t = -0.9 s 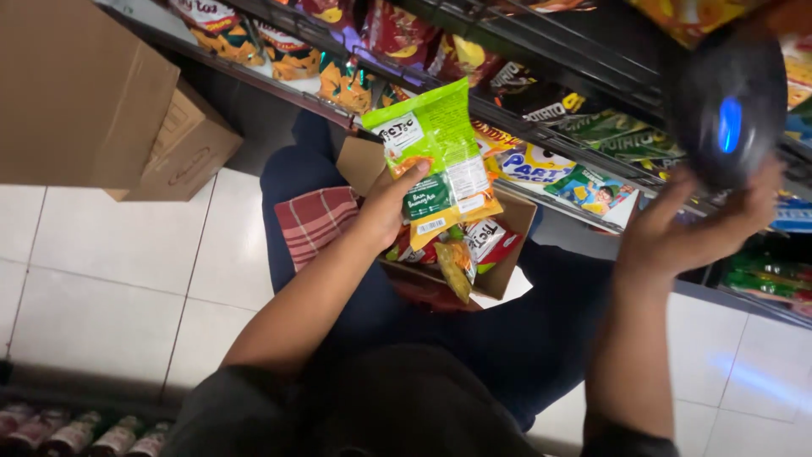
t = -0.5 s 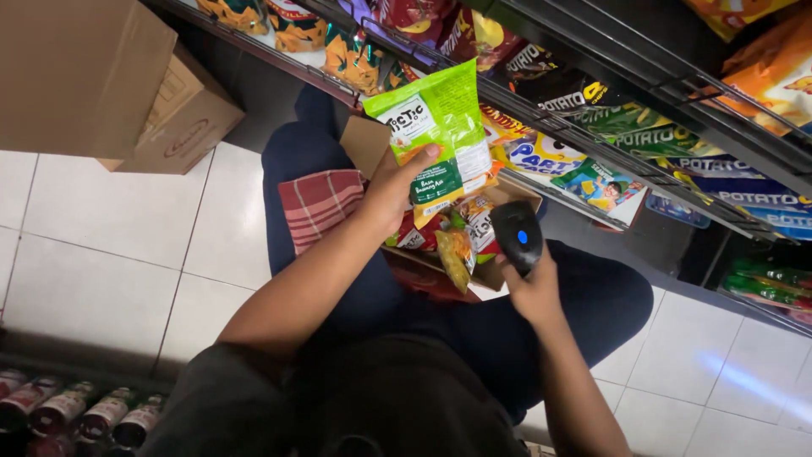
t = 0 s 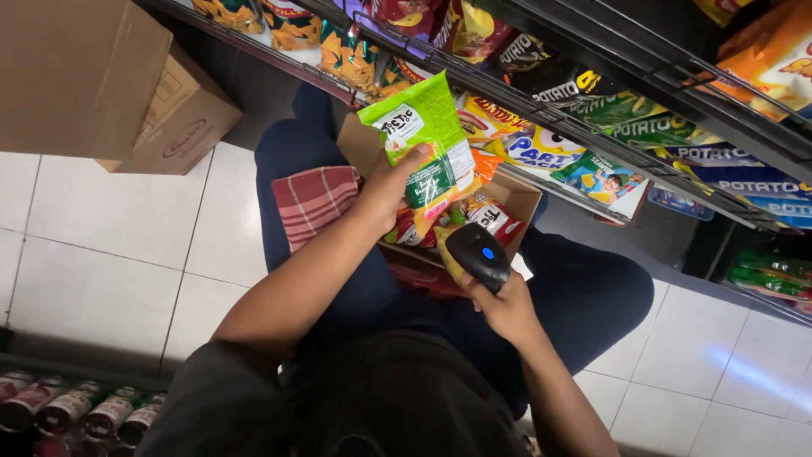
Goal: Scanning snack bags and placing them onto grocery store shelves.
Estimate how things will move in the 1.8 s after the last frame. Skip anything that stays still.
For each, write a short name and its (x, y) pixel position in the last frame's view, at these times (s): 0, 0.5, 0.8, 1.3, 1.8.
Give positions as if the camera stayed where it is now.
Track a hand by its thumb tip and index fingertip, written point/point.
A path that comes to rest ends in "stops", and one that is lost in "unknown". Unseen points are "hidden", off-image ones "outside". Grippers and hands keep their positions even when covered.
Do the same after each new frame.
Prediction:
green Tic Tic snack bag: (422, 149) (425, 151) (450, 176) (438, 166) hidden
black handheld barcode scanner: (480, 256) (522, 235) (718, 54) outside outside
left hand: (425, 148)/(425, 133) (430, 154)/(429, 137) (452, 186)/(442, 152) (429, 168)/(438, 147) (559, 114)/outside
right hand: (466, 280)/(469, 284) (507, 270)/(531, 224) (690, 119)/(747, 80) outside unknown

